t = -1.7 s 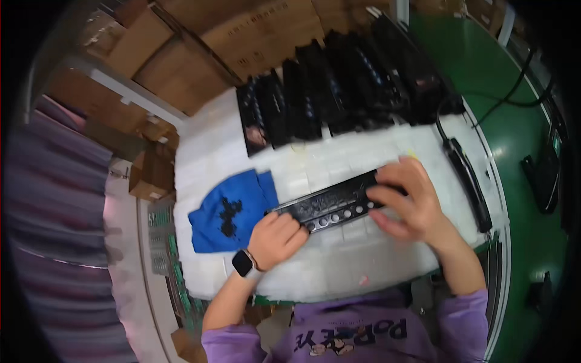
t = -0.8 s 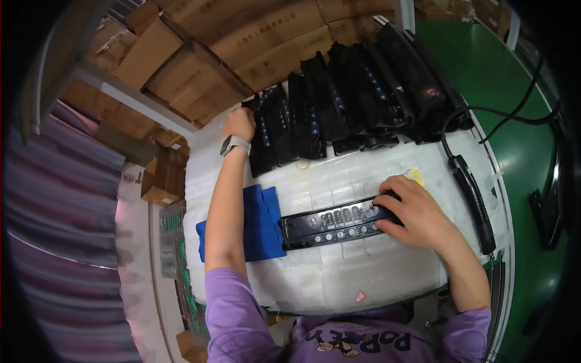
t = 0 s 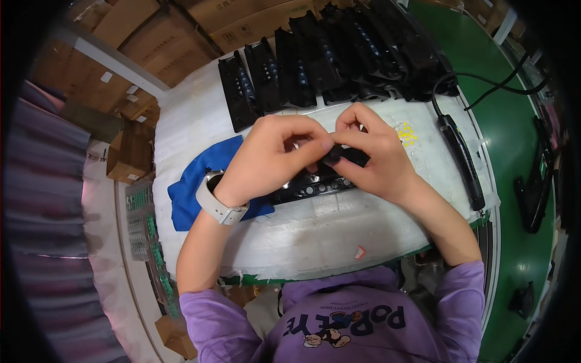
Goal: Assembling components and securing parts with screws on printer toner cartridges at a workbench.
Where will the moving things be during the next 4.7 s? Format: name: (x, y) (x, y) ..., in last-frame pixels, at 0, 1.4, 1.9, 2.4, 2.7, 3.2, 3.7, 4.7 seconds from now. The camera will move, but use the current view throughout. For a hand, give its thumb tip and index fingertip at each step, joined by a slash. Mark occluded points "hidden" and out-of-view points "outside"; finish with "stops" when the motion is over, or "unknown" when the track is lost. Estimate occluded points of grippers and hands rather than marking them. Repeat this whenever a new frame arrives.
black plastic panel: (322, 180) (322, 180) (322, 180) (322, 180) (322, 180) (322, 180) (322, 180) (365, 217)
black plastic panel: (239, 91) (239, 91) (234, 75) (224, 76) (224, 75) (223, 84) (223, 82) (354, 130)
black plastic panel: (266, 77) (266, 77) (266, 77) (243, 81) (243, 81) (242, 90) (243, 96) (367, 171)
dark rubber button strip: (332, 154) (325, 173) (348, 184) (363, 185) (363, 185) (363, 185) (363, 185) (362, 236)
left hand: (324, 137)/(327, 146) (322, 204)/(320, 193) (252, 82)/(236, 80) (230, 90)/(224, 85) (230, 85)/(222, 85) (224, 92)/(218, 92) (216, 101)/(212, 96) (331, 157)/(336, 149)
right hand: (338, 162)/(329, 136) (358, 186)/(358, 178) (349, 195)/(344, 177) (351, 194)/(342, 180) (354, 192)/(347, 182) (355, 192)/(347, 180) (364, 202)/(363, 199) (376, 240)/(374, 235)

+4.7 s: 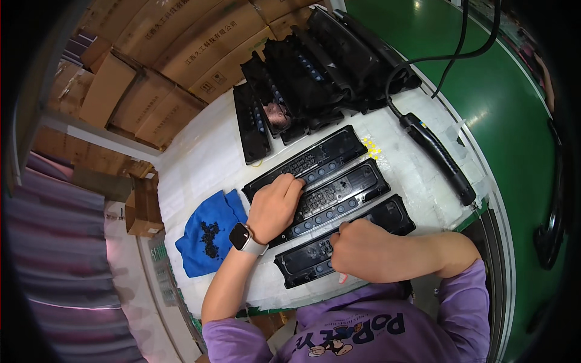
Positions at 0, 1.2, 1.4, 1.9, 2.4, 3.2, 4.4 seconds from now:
black plastic panel: (340, 243) (333, 238) (324, 227) (324, 227) (321, 222) (331, 226) (331, 226)
black plastic panel: (306, 166) (297, 163) (297, 163) (297, 163) (285, 160) (293, 165) (293, 165)
black plastic panel: (329, 201) (312, 195) (312, 195) (312, 195) (301, 190) (314, 193) (314, 193)
black plastic panel: (251, 123) (219, 139) (203, 147) (337, 261) (345, 259) (359, 254) (359, 254)
dark rubber button strip: (325, 267) (319, 256) (314, 242) (314, 242) (329, 234) hidden hidden
left hand: (299, 193)/(301, 185) (216, 164)/(213, 164) (204, 193)/(202, 191) (295, 296)/(301, 286) (324, 291)/(313, 272) (211, 323)/(207, 324) (190, 297)/(186, 306)
right hand: (357, 262)/(354, 257) (349, 247)/(338, 240) (340, 242)/(332, 226) (388, 108)/(389, 104) (331, 209)/(306, 169) (327, 242)/(310, 219) (257, 301)/(249, 296)

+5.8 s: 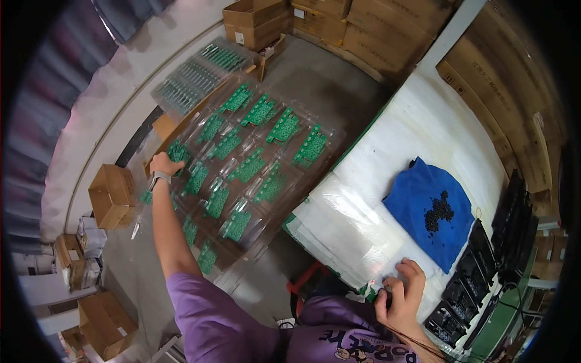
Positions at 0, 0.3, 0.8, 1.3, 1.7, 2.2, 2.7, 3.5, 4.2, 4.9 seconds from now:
green circuit board: (179, 152) (266, 112) (258, 107) (249, 102) (435, 280) (529, 292) (521, 268) (494, 261) (494, 260) hidden
green circuit board: hidden hidden hidden hidden (435, 278) (527, 283) (528, 238) (536, 235) (531, 237) (522, 258)
green circuit board: hidden hidden hidden hidden (443, 284) (528, 281) (529, 236) (534, 232) (530, 233) (524, 253)
green circuit board: hidden hidden hidden hidden (444, 283) (529, 278) (530, 234) (534, 230) (530, 231) (525, 249)
left hand: (183, 162)/(165, 162) (272, 127)/(253, 128) (305, 113)/(295, 108) (251, 93)/(250, 96) (442, 294)/(456, 262) (533, 287)/(529, 279) (526, 252)/(522, 245) (554, 218)/(542, 220) (547, 216)/(538, 218) (523, 263)/(522, 258)
right hand: (386, 292)/(391, 282) (383, 291)/(390, 281) (364, 291)/(379, 280) (361, 286)/(374, 276) (466, 331)/(487, 322) (525, 294)/(540, 284) (519, 276)/(524, 274) (492, 265)/(496, 260) (492, 274)/(494, 257) (511, 276)/(529, 261)

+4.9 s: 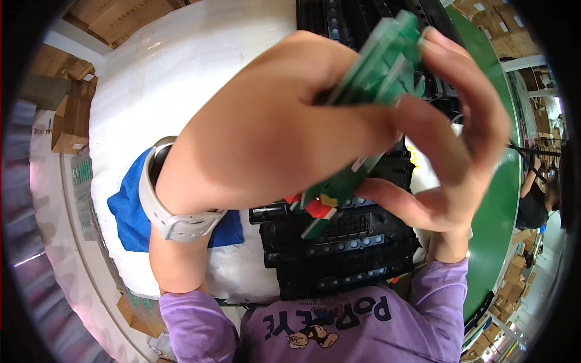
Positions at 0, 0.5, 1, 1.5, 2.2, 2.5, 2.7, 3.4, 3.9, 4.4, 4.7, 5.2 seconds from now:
green circuit board: (372, 118) (370, 135) (363, 178) (339, 197) (346, 205) stops
green circuit board: (365, 100) (359, 109) (299, 98) (288, 72) (316, 154) (341, 192) (351, 209) (398, 194) (403, 212) (411, 221) (389, 234) (350, 244)
green circuit board: (358, 91) (352, 102) (289, 106) (260, 86) (298, 157) (315, 190) (322, 206) (364, 177) (374, 162) (374, 157) (354, 143) (365, 164)
left hand: (373, 139)/(376, 114) (369, 170)/(369, 152) (370, 0)/(337, 40) outside (419, 94)/(345, 107) (393, 196)/(390, 177) (417, 201)/(399, 185) (423, 134)/(406, 170) (403, 127)/(395, 159) (394, 116)/(395, 143) (393, 101)/(378, 130) (435, 131)/(398, 150)
right hand: (380, 173)/(409, 112) (367, 197)/(401, 109) (403, 181)/(406, 165) (359, 186)/(356, 176) (383, 185)/(397, 164) (382, 187)/(420, 150) (388, 197)/(443, 157) (426, 177)/(444, 157) (441, 189)/(448, 169) (437, 195)/(442, 183) (418, 207)/(419, 199) (370, 231)/(368, 225)

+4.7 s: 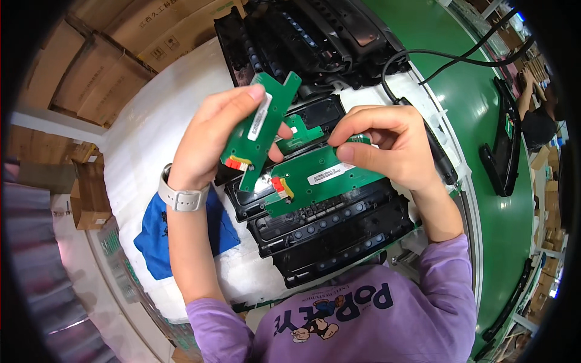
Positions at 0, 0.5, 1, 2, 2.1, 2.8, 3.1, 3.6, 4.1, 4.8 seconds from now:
green circuit board: (318, 180) (329, 209) (328, 206) (320, 210) (320, 210) (322, 211) (342, 197) stops
green circuit board: (259, 125) (266, 126) (269, 137) (278, 137) (278, 138) (284, 140) (305, 163) (350, 223) (348, 249) (346, 243)
left hand: (261, 85)/(282, 109) (275, 84)/(291, 114) (283, 100)/(296, 123) (295, 105)/(302, 126) (295, 106)/(302, 126) (295, 110)/(306, 129) (334, 139)/(334, 157) (343, 155)/(340, 135) (324, 231)/(345, 196) (320, 219)/(352, 196)
right hand: (343, 149)/(336, 142) (338, 197)/(332, 192) (342, 203)/(335, 194) (327, 215)/(305, 218) (327, 215)/(306, 218) (322, 211)/(309, 208) (358, 171)/(339, 159) (378, 212)/(370, 203) (368, 240)/(362, 235) (372, 238)/(366, 229)

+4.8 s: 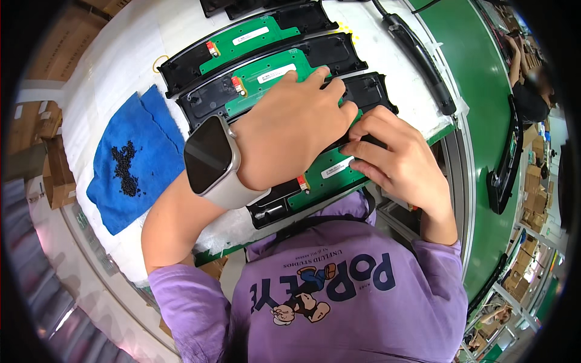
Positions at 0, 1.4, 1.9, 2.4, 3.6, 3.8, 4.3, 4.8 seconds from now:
blue cloth: (133, 162) (127, 166) (124, 171) (118, 164) stops
left hand: (298, 138)/(338, 108) (106, 124)/(97, 122) (111, 169)/(105, 163) (136, 162)/(128, 160) (153, 97)/(158, 118) (234, 12)/(252, 28) outside (258, 2)/(278, 0)
right hand: (364, 165)/(358, 150) (362, 196)/(355, 171) stops

